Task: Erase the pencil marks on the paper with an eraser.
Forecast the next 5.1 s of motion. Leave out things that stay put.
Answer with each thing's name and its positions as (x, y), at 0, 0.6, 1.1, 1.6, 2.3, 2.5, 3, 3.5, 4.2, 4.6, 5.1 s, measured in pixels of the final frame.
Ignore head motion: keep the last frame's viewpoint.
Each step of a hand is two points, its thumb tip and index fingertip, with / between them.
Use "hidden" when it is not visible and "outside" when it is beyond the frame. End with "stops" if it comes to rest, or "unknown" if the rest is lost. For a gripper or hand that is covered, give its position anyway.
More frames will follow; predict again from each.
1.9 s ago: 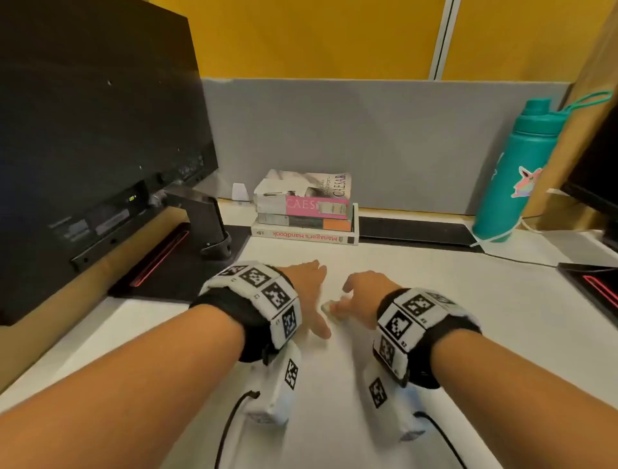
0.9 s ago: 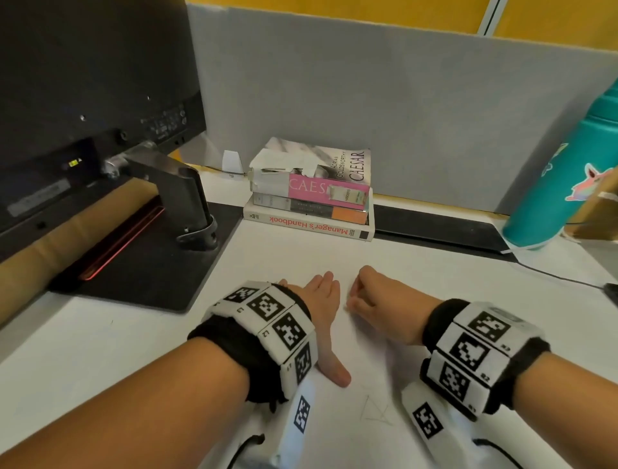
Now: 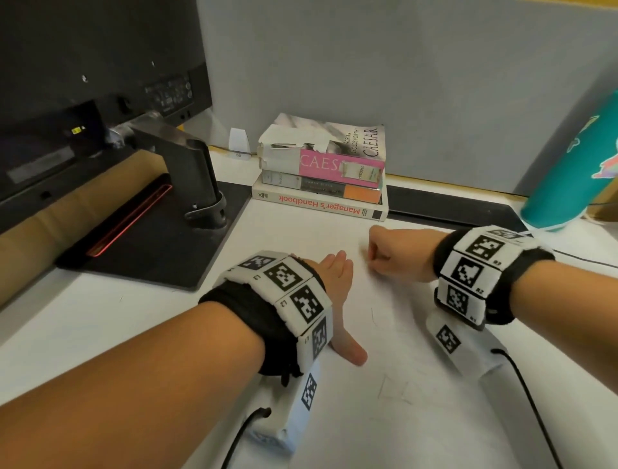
left hand: (360, 357)/(352, 257) (362, 360)/(352, 258) (359, 357)/(351, 256) (357, 357)/(350, 257) (359, 358)/(350, 258) (359, 356)/(350, 259) (357, 357)/(348, 259) (358, 357)/(349, 259) (360, 359)/(350, 259) (466, 368)/(454, 277) (465, 332)/(436, 272)
right hand: (366, 261)/(372, 258) (374, 268)/(379, 266) (364, 276)/(371, 272) (379, 276)/(384, 273) (420, 270)/(426, 269) (405, 281)/(411, 280) (423, 285)/(428, 285) (426, 284)/(430, 285) (416, 266)/(421, 268) (473, 263)/(479, 275) (480, 266)/(482, 279)

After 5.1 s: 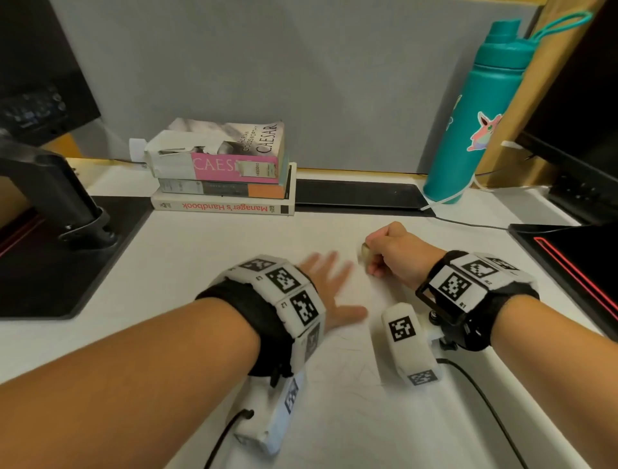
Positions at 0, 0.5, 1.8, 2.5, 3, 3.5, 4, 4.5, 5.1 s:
small white eraser: (365, 253) (359, 259) hidden (373, 268) (376, 271) (375, 272) hidden hidden hidden
left hand: (361, 309)/(339, 257) (297, 302)/(267, 246) (282, 351)/(258, 258) (283, 352)/(257, 261) (350, 317)/(326, 261) (348, 327)/(312, 281) (272, 342)/(260, 258) (278, 351)/(264, 257) (278, 352)/(267, 257)
right hand: (371, 245)/(368, 257) (358, 241)/(362, 250) (321, 276)/(332, 275) (373, 263)/(374, 266) (376, 254)/(381, 276) (374, 258)/(381, 275) (260, 280)/(274, 267) (273, 287)/(280, 282) (264, 281)/(274, 282)

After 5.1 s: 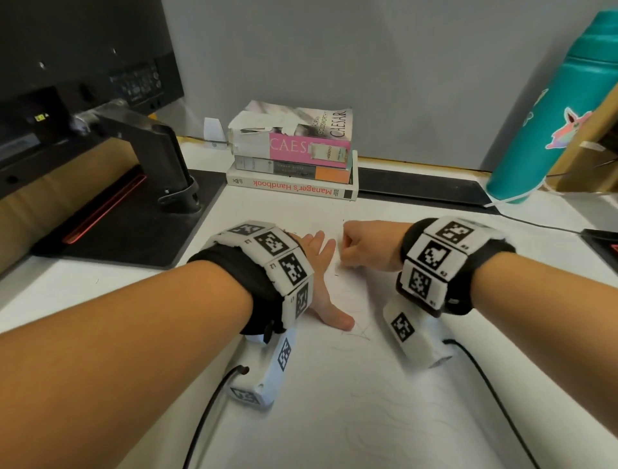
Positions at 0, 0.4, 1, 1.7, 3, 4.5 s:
left hand: (348, 323)/(336, 236) (347, 324)/(336, 239) (348, 323)/(334, 236) (347, 324)/(335, 237) (351, 323)/(333, 236) (378, 326)/(361, 240)
right hand: (337, 257)/(345, 258) (331, 263)/(338, 267) (346, 258)/(354, 245) (339, 275)/(347, 269) (375, 267)/(387, 254) (404, 261)/(417, 266)

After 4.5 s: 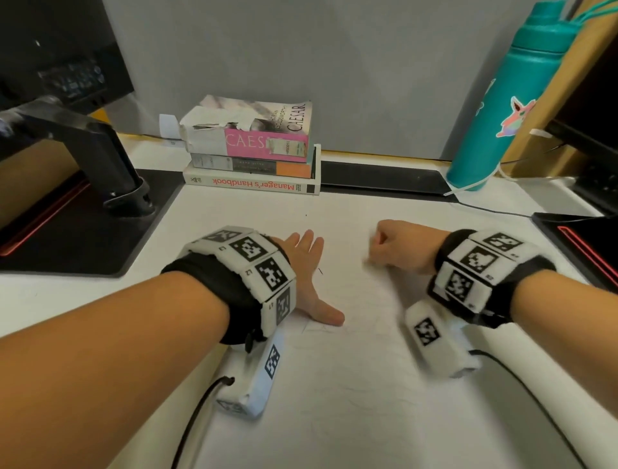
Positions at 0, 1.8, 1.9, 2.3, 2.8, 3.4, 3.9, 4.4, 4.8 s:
small white eraser: hidden (398, 237) (396, 238) (392, 238) (388, 238) (383, 238) (395, 237) (391, 241) hidden
white paper sheet with pencil marks: (330, 329) (330, 329) (330, 329) (330, 329) (330, 329) (330, 329) (330, 329) (345, 336) (333, 343)
right hand: (363, 253)/(375, 258) (404, 233)/(406, 240) (401, 236)/(403, 243) (372, 256)/(379, 265) (377, 256)/(381, 262) (381, 216)/(385, 224) (397, 224)/(400, 234) (391, 226)/(400, 238) (326, 253)/(325, 258)

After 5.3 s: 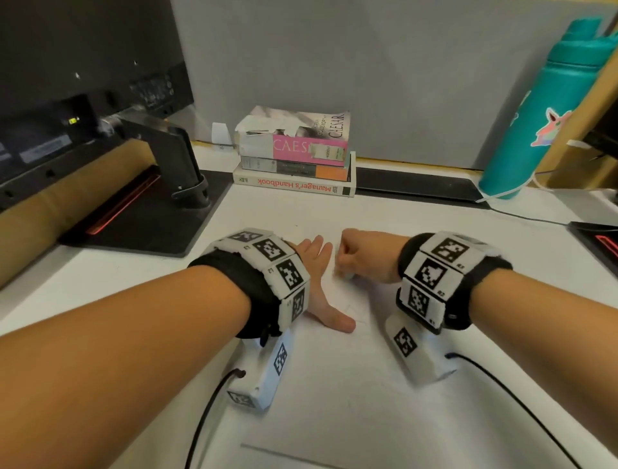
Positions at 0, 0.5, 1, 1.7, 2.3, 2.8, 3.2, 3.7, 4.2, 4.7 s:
left hand: (348, 325)/(332, 241) (347, 331)/(334, 241) (348, 330)/(337, 242) (347, 329)/(331, 239) (350, 330)/(344, 244) stops
right hand: (333, 263)/(339, 268) (339, 271)/(348, 269) (339, 286)/(344, 281) (347, 278)/(355, 270) (349, 294)/(358, 286) (369, 284)/(379, 276) (372, 294)/(383, 288) (382, 289)/(391, 286) (382, 268)/(394, 263) (419, 244)/(429, 252)

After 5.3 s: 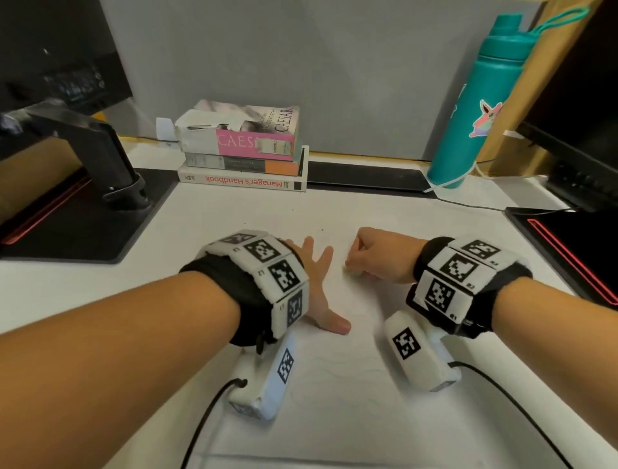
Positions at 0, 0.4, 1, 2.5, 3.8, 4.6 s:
small white eraser: (356, 267) (354, 281) (346, 291) hidden (367, 239) (370, 236)
left hand: (345, 330)/(333, 244) (344, 328)/(330, 242) (344, 328)/(329, 242) (368, 323)/(354, 246) (365, 323)/(337, 238) (384, 296)/(381, 263)
right hand: (349, 260)/(359, 264) (345, 271)/(353, 277) (340, 281)/(353, 282) (349, 252)/(358, 253) (362, 227)/(367, 236) (369, 234)/(373, 240)

